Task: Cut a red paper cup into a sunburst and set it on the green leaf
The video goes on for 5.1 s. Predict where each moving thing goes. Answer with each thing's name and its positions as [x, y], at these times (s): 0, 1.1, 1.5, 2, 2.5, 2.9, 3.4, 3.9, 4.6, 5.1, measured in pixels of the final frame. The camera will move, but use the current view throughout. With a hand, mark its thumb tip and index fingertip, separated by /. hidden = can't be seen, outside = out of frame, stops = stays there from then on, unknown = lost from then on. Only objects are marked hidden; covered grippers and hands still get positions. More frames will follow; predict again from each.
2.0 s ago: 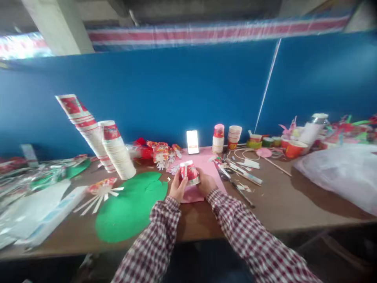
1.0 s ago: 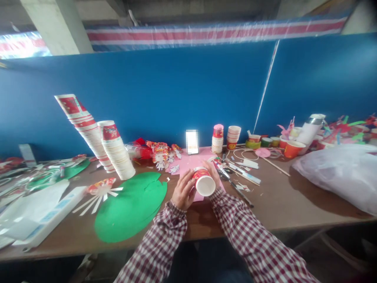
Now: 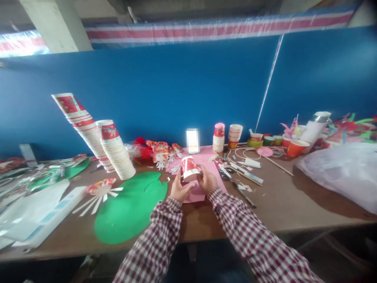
left hand: [194, 182]/[181, 165] [182, 182]/[177, 167] [184, 181]/[187, 180] [181, 183]/[185, 182] [182, 182]/[185, 183] [188, 180]/[185, 181] [181, 184]/[179, 170] [189, 181]/[179, 169] [182, 183]/[178, 170] [187, 182]/[180, 170]
right hand: [199, 174]/[197, 165] [194, 178]/[196, 178] [196, 176]/[197, 177] [195, 177]/[197, 175] [197, 176]/[198, 176] [198, 175]/[199, 174] [193, 181]/[194, 177] [198, 176]/[200, 178] stops

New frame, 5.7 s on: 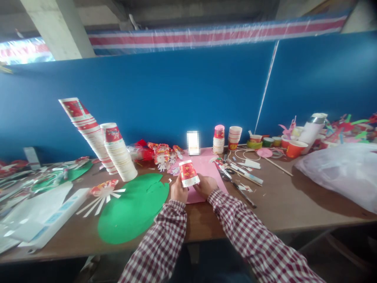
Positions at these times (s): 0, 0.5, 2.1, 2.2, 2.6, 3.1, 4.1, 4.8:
left hand: [184, 184]/[184, 173] [186, 183]/[186, 175] [190, 184]/[192, 182] unknown

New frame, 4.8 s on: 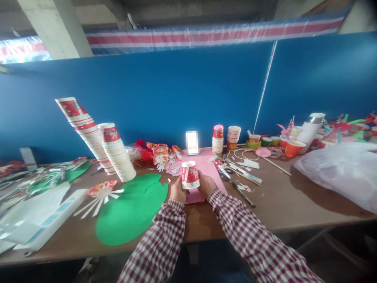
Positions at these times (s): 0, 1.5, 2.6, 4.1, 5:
left hand: [185, 187]/[187, 175] [187, 184]/[187, 182] [187, 185]/[188, 181] [187, 185]/[188, 184] [188, 185]/[185, 175]
right hand: [196, 180]/[195, 172] [195, 182]/[195, 182] stops

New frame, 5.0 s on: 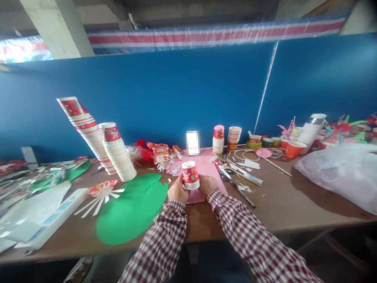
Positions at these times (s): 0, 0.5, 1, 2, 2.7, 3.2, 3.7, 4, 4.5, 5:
left hand: [188, 185]/[186, 176] [191, 183]/[189, 177] [188, 186]/[188, 181] [188, 184]/[188, 183] [188, 184]/[188, 186] [189, 184]/[188, 186] [189, 184]/[187, 176] [186, 184]/[183, 174] [184, 186]/[184, 175] [188, 185]/[188, 179]

